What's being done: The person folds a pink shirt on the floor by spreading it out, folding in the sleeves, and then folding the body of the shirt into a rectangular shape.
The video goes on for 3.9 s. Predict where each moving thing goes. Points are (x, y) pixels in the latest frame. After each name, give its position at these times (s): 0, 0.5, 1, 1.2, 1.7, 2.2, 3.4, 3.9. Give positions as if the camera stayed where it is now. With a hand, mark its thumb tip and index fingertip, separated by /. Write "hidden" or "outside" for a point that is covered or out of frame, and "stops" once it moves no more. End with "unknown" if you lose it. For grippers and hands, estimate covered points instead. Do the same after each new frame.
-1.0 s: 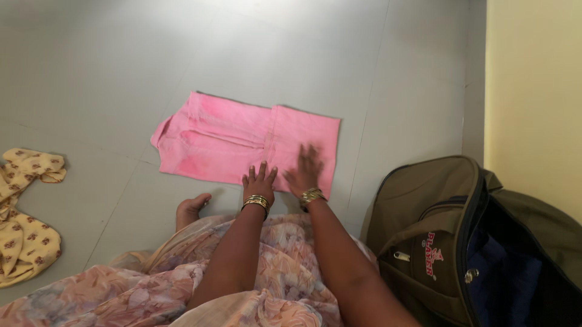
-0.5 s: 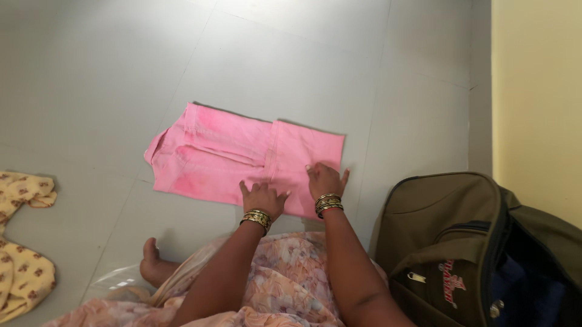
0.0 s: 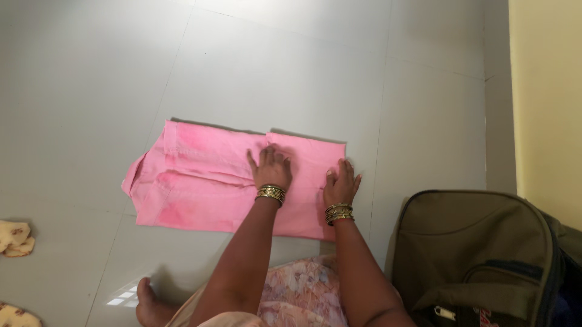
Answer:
pink shirt: (238, 182) (231, 183) (234, 183) (230, 183) (232, 178) (254, 173) (260, 166) (258, 162)
left hand: (290, 163)/(285, 148) (319, 156)/(321, 140) (311, 164)/(319, 142) (313, 156)/(317, 141) (277, 166)/(258, 143) (252, 175)/(232, 157) (244, 200)/(239, 202) (171, 192)/(158, 201)
right hand: (328, 173)/(338, 160) (317, 176)/(324, 158) (317, 179)/(322, 162) (318, 180)/(323, 163) (316, 178)/(321, 161) (283, 189)/(295, 164) (278, 207)/(272, 196) (272, 207)/(268, 195)

